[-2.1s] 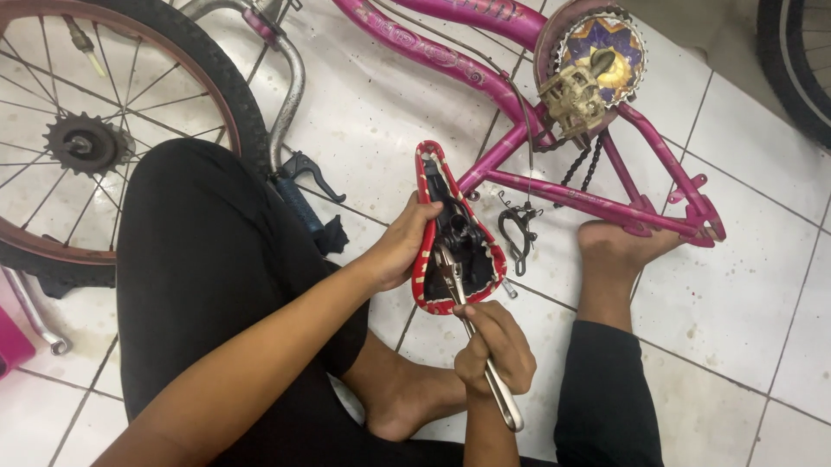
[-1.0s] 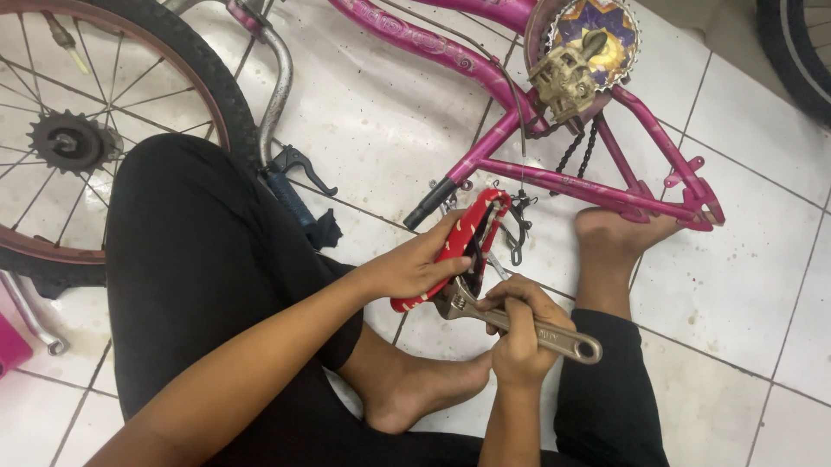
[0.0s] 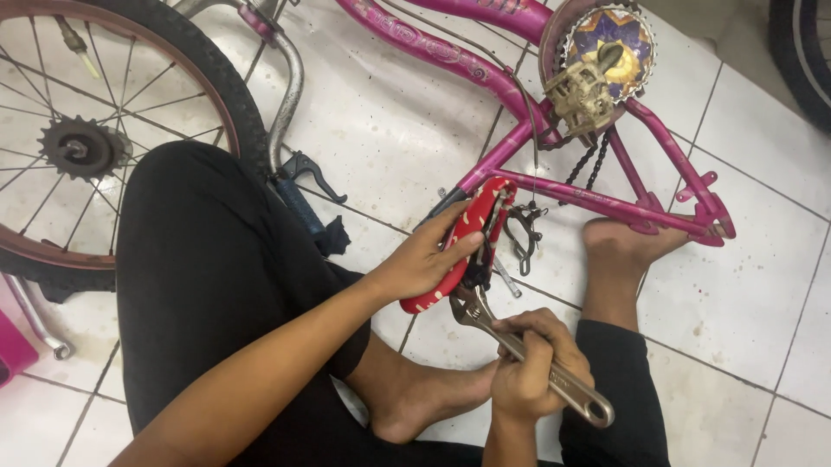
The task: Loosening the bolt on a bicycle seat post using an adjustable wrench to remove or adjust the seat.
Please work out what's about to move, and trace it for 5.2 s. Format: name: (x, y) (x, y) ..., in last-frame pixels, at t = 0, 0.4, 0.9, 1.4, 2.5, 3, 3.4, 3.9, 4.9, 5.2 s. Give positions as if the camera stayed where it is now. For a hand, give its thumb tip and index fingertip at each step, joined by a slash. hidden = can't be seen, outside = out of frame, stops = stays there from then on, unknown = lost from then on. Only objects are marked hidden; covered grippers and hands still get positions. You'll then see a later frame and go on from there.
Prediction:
red patterned bicycle seat: (464, 248) (451, 234) (456, 249) (462, 255) (466, 252) (466, 247) (463, 243) (456, 225) stops
silver adjustable wrench: (530, 355) (521, 367) (494, 358) (485, 355) (483, 340) (536, 333) (536, 378) (512, 347) (493, 325) (491, 322)
left hand: (479, 236)/(480, 205) (435, 193)/(459, 192) (437, 199)/(451, 197) (445, 206)/(452, 209) (444, 208)/(461, 224) (475, 251)/(469, 202) (476, 252)/(473, 194) (434, 188)/(450, 178) (430, 187)/(449, 191) (427, 186)/(446, 198)
right hand: (529, 340)/(514, 325) (528, 364)/(523, 343) (504, 350)/(496, 334) (496, 346)/(487, 334) (496, 334)/(485, 317) (536, 324)/(520, 306) (529, 357)/(511, 344) (524, 340)/(514, 317) (510, 312)/(509, 281) (499, 308)/(501, 281)

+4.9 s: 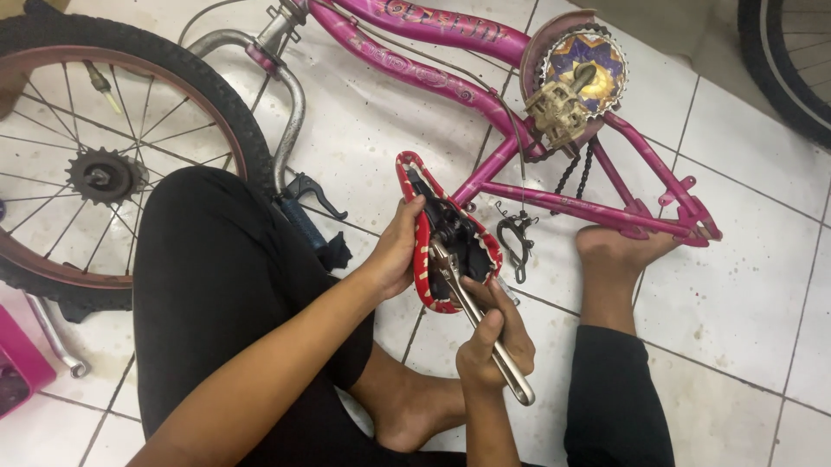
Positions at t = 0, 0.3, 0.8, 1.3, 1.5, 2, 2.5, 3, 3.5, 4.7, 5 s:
red patterned bicycle seat: (448, 236) (446, 236) (443, 235) (445, 235) (444, 235) (443, 239) (439, 244) (451, 257) (451, 254) (427, 226) (427, 227)
silver adjustable wrench: (480, 323) (477, 320) (484, 313) (482, 319) (486, 321) (496, 324) (499, 324) (520, 327) (518, 342) (499, 314) (482, 324)
left hand: (418, 198)/(437, 203) (415, 198)/(434, 209) (415, 197)/(432, 209) (406, 197)/(435, 207) (407, 195)/(434, 206) (424, 208)/(434, 204) (428, 221)/(439, 213) (464, 240)/(467, 217) (466, 239)/(461, 207) (392, 178)/(422, 192) (390, 178)/(419, 190)
right hand: (495, 310)/(494, 281) (484, 306)/(485, 281) (502, 303)/(482, 279) (499, 316)/(469, 301) (504, 314)/(472, 302) (516, 308)/(480, 300) (505, 292)/(473, 302) (531, 291)/(499, 308) (538, 308)/(503, 326) (530, 300)/(489, 303) (498, 317)/(468, 312)

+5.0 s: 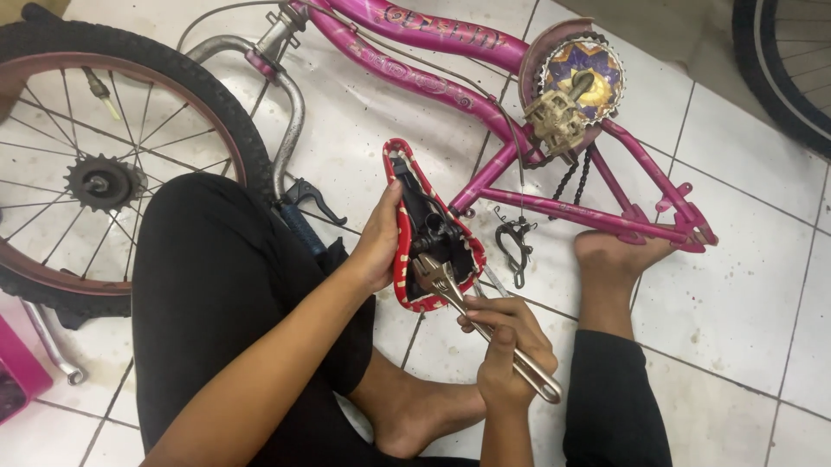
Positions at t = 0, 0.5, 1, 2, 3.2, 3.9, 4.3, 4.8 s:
red patterned bicycle seat: (430, 232) (434, 238) (426, 238) (434, 245) (448, 262) (424, 224) (426, 223) (426, 230)
silver adjustable wrench: (486, 328) (478, 325) (501, 322) (499, 337) (498, 350) (531, 325) (488, 317) (483, 323)
left hand: (393, 184)/(421, 196) (401, 188)/(415, 192) (414, 197)/(407, 189) (448, 223)/(457, 202) (465, 263)/(466, 222) (412, 184)/(427, 173) (398, 180)/(411, 178) (413, 188)/(422, 180)
right hand: (502, 321)/(471, 316) (480, 332)/(459, 312) (512, 294)/(478, 305) (496, 310)/(474, 320) (503, 316)/(479, 330) (568, 307)/(526, 304) (491, 310)/(476, 304) (473, 311)/(469, 305)

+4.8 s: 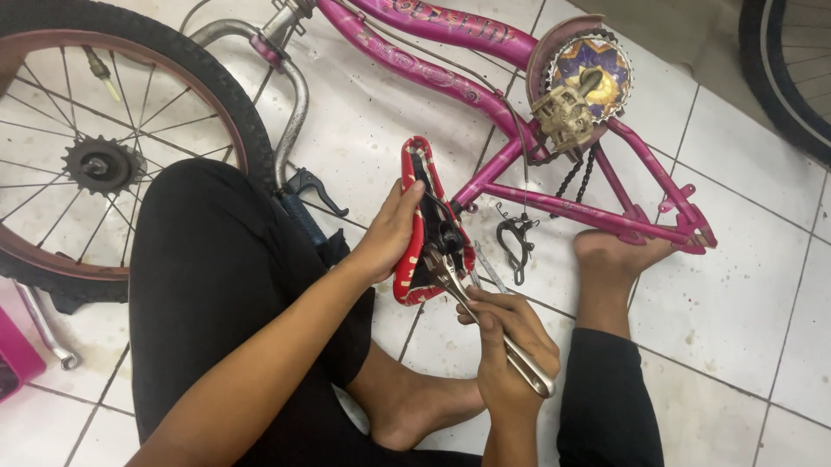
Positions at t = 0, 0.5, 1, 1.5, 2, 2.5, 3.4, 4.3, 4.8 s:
red patterned bicycle seat: (428, 228) (432, 235) (437, 253) (435, 222) (406, 196) (411, 192) (414, 200) (420, 215) (423, 267)
silver adjustable wrench: (486, 323) (488, 323) (507, 288) (508, 240) (608, 248) (502, 293) (480, 304) (478, 306) (498, 322)
left hand: (417, 185)/(425, 177) (429, 196)/(441, 190) (455, 229)/(465, 216) (444, 190)/(461, 186) (406, 147)/(426, 152) (378, 137)/(396, 136) (399, 148)/(412, 141) (446, 198)/(449, 165) (458, 278)/(458, 237)
right hand: (476, 311)/(471, 304) (478, 304)/(470, 305) (567, 245)/(529, 235) (542, 175)/(488, 209) (653, 203)/(593, 227) (514, 287)/(496, 281) (475, 302)/(460, 300) (496, 291)/(479, 279) (533, 272)/(506, 279)

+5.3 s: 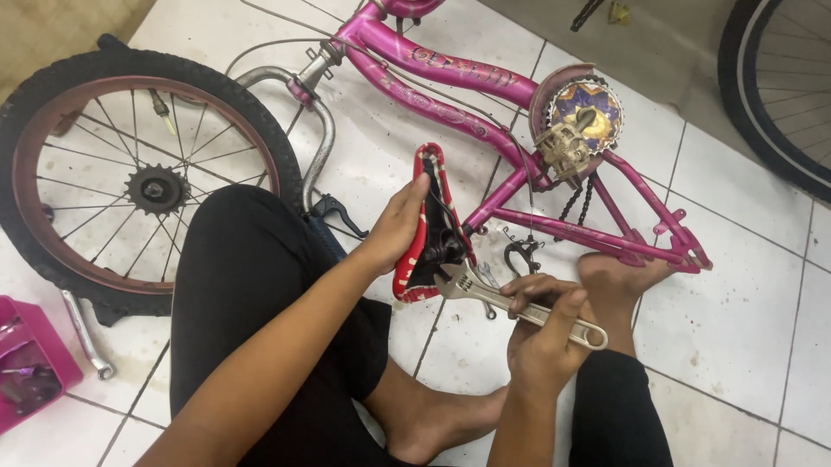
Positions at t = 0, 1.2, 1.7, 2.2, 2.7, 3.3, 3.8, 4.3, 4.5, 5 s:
red patterned bicycle seat: (430, 228) (431, 238) (435, 242) (447, 253) (435, 236) (435, 237) (434, 239) (434, 236) (434, 239) (441, 258)
silver adjustable wrench: (519, 307) (485, 292) (502, 281) (509, 283) (551, 302) (506, 292) (505, 285) (501, 279) (504, 278) (547, 283)
left hand: (422, 179)/(443, 196) (410, 179)/(431, 196) (441, 199)/(458, 211) (466, 226)/(472, 232) (441, 192)/(454, 210) (428, 187)/(440, 189) (424, 188)/(430, 192) (410, 183)/(415, 189) (443, 202)/(448, 217) (474, 234)/(471, 242)
right hand: (578, 292)/(538, 295) (461, 298)/(479, 273) (497, 280)/(523, 261) (514, 272)/(540, 253) (560, 289)/(591, 286) (501, 285)/(534, 280) (500, 279)/(524, 278) (493, 275)/(518, 273) (495, 273)/(515, 262) (567, 272)/(577, 262)

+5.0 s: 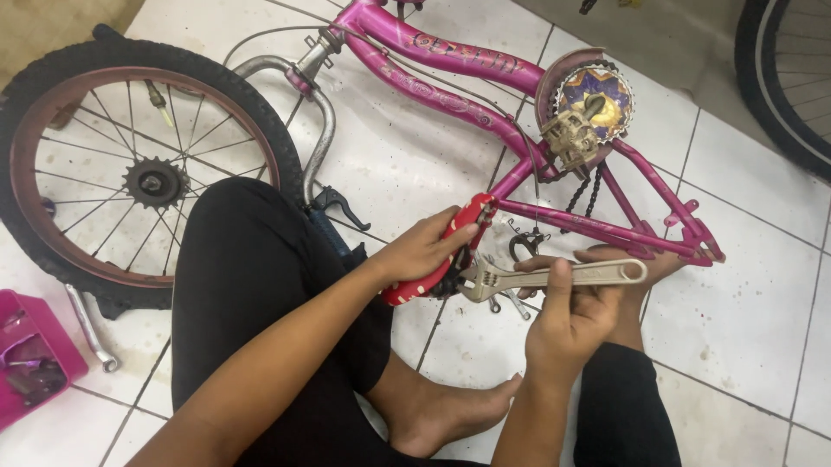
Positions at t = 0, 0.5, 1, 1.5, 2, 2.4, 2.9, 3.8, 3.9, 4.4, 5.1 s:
red patterned bicycle seat: (443, 252) (436, 224) (437, 228) (436, 227) (436, 227) (440, 232) (440, 233) (434, 224) (434, 224) (435, 222) (430, 218)
silver adjustable wrench: (551, 278) (520, 279) (506, 272) (498, 275) (510, 284) (509, 286) (504, 281) (516, 275) (512, 275) (506, 276) (501, 279)
left hand: (477, 227)/(473, 235) (428, 172)/(441, 183) (428, 177)/(436, 180) (406, 172)/(427, 184) (424, 176)/(431, 177) (443, 186)/(454, 186) (443, 187)/(459, 201) (417, 166)/(430, 181) (419, 161)/(433, 181) (414, 163)/(429, 179) (398, 159)/(420, 172)
right hand: (572, 267)/(582, 257) (535, 270)/(549, 269) (498, 267)/(519, 260) (481, 267)/(483, 252) (497, 272)/(501, 263) (492, 274)/(496, 264) (486, 267)/(484, 261) (527, 255)/(528, 260) (516, 255)/(519, 261) (510, 259)/(511, 261) (471, 262)/(482, 264)

